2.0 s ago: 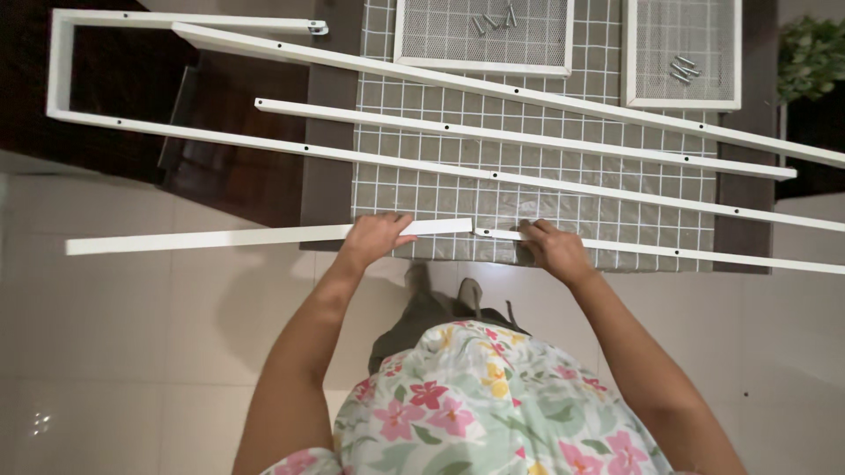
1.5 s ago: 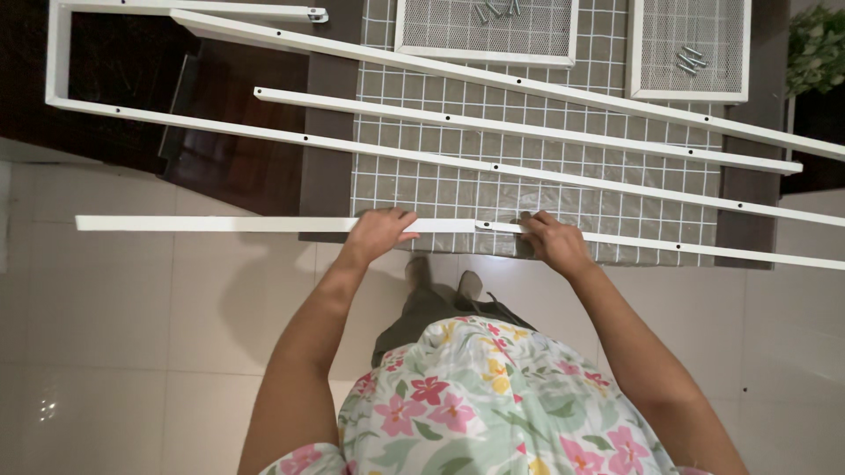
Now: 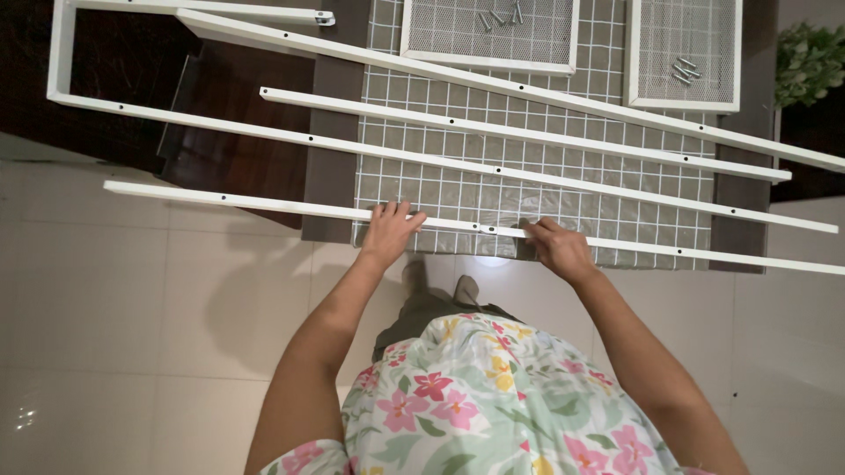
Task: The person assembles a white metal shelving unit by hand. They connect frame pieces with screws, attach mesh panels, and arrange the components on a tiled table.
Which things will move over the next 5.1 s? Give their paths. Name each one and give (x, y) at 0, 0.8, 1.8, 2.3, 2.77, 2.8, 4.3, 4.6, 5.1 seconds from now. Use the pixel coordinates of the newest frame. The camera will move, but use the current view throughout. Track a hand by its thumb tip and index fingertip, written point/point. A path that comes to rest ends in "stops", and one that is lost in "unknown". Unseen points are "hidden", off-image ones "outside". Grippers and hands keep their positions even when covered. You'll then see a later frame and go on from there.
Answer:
straight white metal bar: (293, 207) (305, 207) (359, 252) stops
white U-shaped metal frame: (701, 129) (702, 127) (711, 154) stops
straight white metal bar: (528, 133) (528, 133) (528, 133) (528, 133) (529, 165) (529, 164) (590, 153) (577, 152) (577, 170)
left hand: (415, 226)/(418, 219) (415, 229)/(434, 217) (431, 217)/(431, 194) (407, 181)/(415, 172) (394, 168)/(390, 142) (388, 162)/(383, 136) (426, 157)/(426, 144) (426, 157)/(424, 144) (414, 163)/(418, 149)
right hand: (533, 239)/(526, 228) (531, 238)/(524, 227) (536, 211)/(538, 194) (534, 204)/(530, 191) (511, 175)/(514, 153) (508, 173)/(510, 149) (558, 169)/(555, 154) (558, 174)/(553, 154) (555, 182)/(551, 166)

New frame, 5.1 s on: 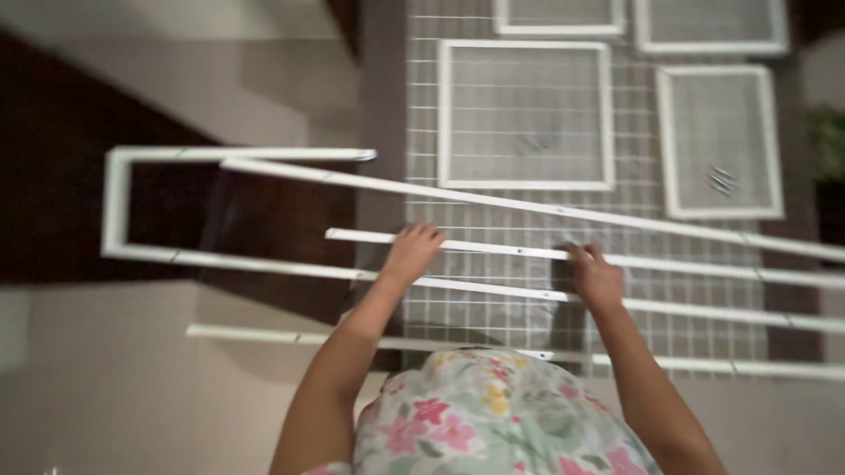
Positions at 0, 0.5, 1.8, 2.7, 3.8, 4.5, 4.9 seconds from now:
white U-shaped metal frame: (746, 239) (746, 239) (746, 239) (746, 239) (746, 239) (746, 239) (693, 232)
white U-shaped metal frame: (359, 274) (359, 274) (359, 274) (425, 284) (363, 289) (386, 277) (383, 281)
straight white metal bar: (594, 257) (573, 256) (561, 252) (573, 251) (568, 252) (583, 267) (583, 267)
left hand: (438, 250)/(442, 238) (430, 247)/(434, 234) (412, 249)/(408, 234) (376, 162)/(371, 160) (358, 186)/(350, 167) (343, 262)/(312, 251) (353, 290)/(338, 272)
right hand: (574, 262)/(568, 246) (558, 260)/(558, 245) (542, 258)/(541, 243) (555, 259)/(550, 248) (562, 263)/(556, 247) (567, 231)/(575, 211) (566, 226)/(571, 213)

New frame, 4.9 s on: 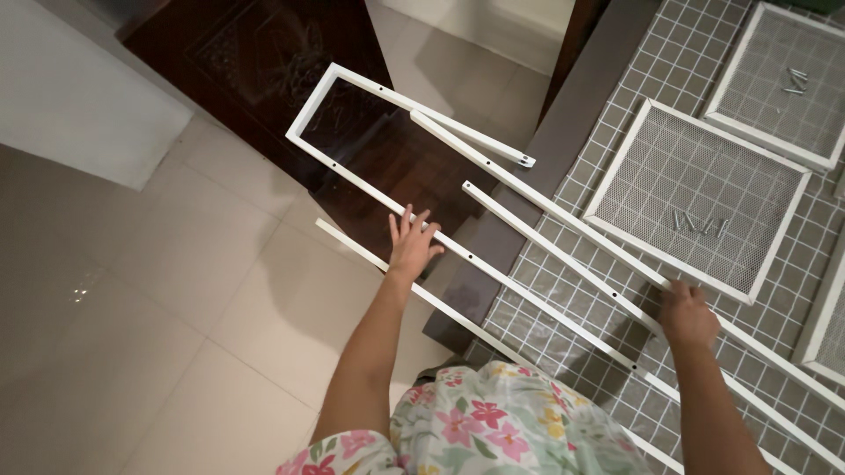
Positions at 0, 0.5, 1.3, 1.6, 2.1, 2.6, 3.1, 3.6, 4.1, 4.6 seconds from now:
white U-shaped metal frame: (779, 364) (779, 355) (800, 371) (815, 371) outside outside (791, 390) stops
white U-shaped metal frame: (470, 256) (471, 258) (459, 256) (438, 254) (472, 271) (452, 255) (440, 260) (432, 247) (427, 256) (419, 270)
straight white metal bar: (667, 336) (667, 336) (667, 336) (667, 336) (667, 336) (667, 336) (674, 340) (676, 338) (713, 325) (709, 327)
left hand: (443, 250)/(438, 229) (439, 245)/(435, 231) (429, 244)/(424, 229) (413, 249)/(413, 230) (482, 285)/(487, 258) (505, 298)/(512, 288) (497, 307)/(500, 291) (480, 213)/(482, 199) (473, 172)/(477, 147) (464, 165)/(467, 157)
right hand: (663, 291)/(673, 281) (675, 293)/(673, 278) (677, 295)/(673, 280) (667, 283)/(662, 271) (662, 294)/(665, 277) (659, 300)/(659, 281) (610, 324)/(625, 306) (649, 334)/(647, 321) (690, 322)/(691, 318) (690, 324)/(693, 319)

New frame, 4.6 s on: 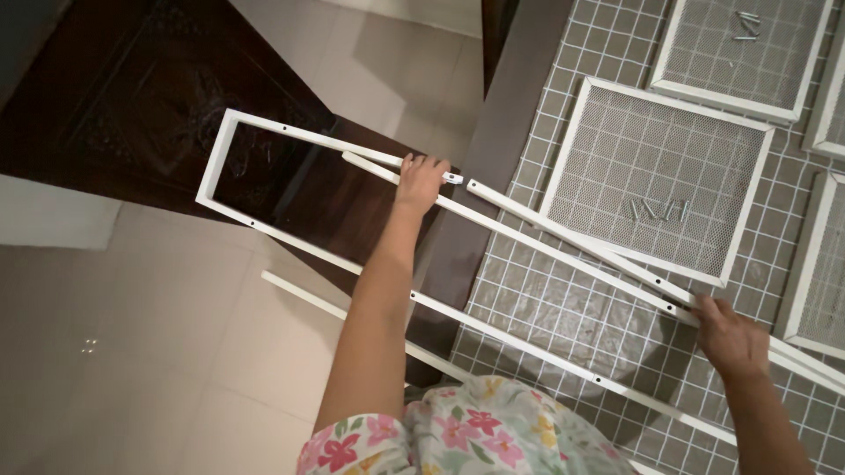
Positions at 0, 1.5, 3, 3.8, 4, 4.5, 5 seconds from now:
white U-shaped metal frame: (413, 294) (416, 311) (421, 309) (447, 310) stops
straight white metal bar: (720, 314) (722, 301) (745, 282) (731, 267) (735, 266) (736, 272) (710, 266)
left hand: (442, 180)/(444, 171) (449, 194)/(453, 190) (452, 194)/(454, 187) (450, 189)/(451, 184) (446, 185)/(442, 182) (438, 190)/(432, 188) (443, 194)/(439, 186)
right hand: (699, 311)/(701, 304) (708, 305)/(708, 296) (730, 281)/(723, 274) (700, 264)/(695, 250) (694, 263)/(692, 252) (700, 277)/(698, 257) (675, 265)/(674, 247)

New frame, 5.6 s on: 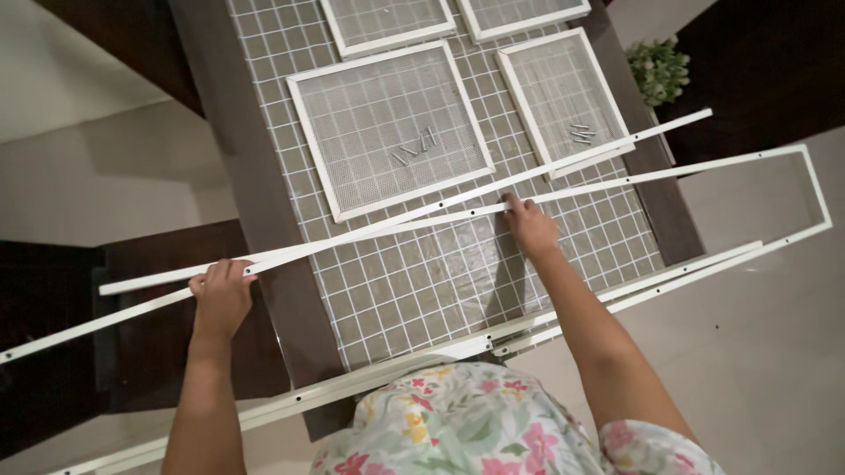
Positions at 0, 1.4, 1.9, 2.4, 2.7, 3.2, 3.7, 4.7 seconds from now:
straight white metal bar: (291, 410) (291, 410) (291, 410) (291, 410) (291, 410) (259, 393) stops
white U-shaped metal frame: (627, 181) (621, 162) (611, 161) (610, 169) (606, 159) (593, 163) stops
white U-shaped metal frame: (297, 397) (310, 395) (291, 405) (243, 407) stops
straight white metal bar: (495, 186) (495, 180) (478, 180) (459, 181) stops
left hand: (252, 274)/(249, 266) (248, 274)/(247, 269) (241, 277)/(233, 266) (256, 282)/(233, 261) (420, 371)/(423, 343) (412, 355)/(417, 339) stops
right hand: (507, 214)/(509, 197) (599, 290)/(636, 289) (512, 337)/(512, 327) (511, 345)/(505, 331) (500, 336)/(495, 325) (483, 338)/(481, 327) (478, 330)/(473, 320) (476, 334)/(473, 322)

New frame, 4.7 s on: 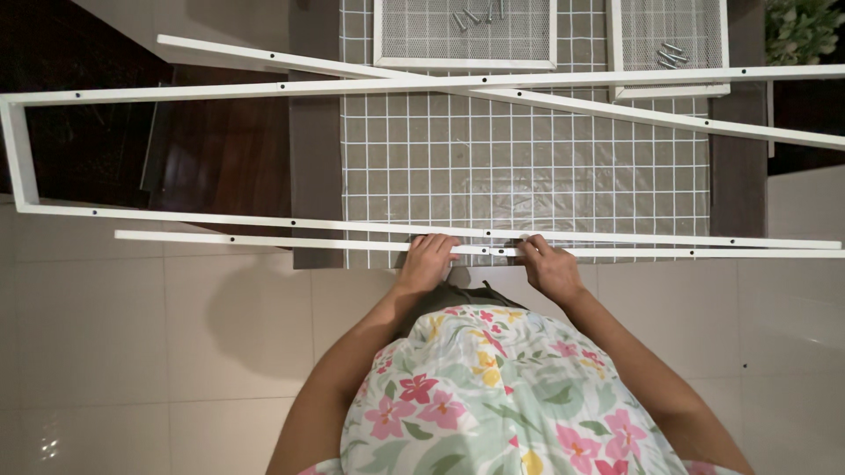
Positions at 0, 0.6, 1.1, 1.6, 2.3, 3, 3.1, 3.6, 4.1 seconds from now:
straight white metal bar: (304, 243) (306, 248) (304, 247) (325, 245) (411, 235) (428, 258) (427, 255) (391, 278) (428, 266)
white U-shaped metal frame: (705, 124) (706, 115) (675, 104) (756, 136) stops
left hand: (456, 257)/(456, 243) (469, 256)/(469, 244) (459, 255)/(458, 244) (412, 239)/(398, 217) (307, 207)/(287, 204) (257, 240)/(245, 236) (255, 235)/(241, 231) (232, 261)/(220, 257) (233, 247)/(192, 258)
right hand: (520, 259)/(521, 246) (518, 258)/(517, 247) (482, 262)/(481, 244) (475, 265)/(470, 247) (464, 267)/(456, 247) (495, 269)/(497, 257) (495, 268)/(497, 256) (477, 279)/(481, 269) (533, 265)/(538, 254)

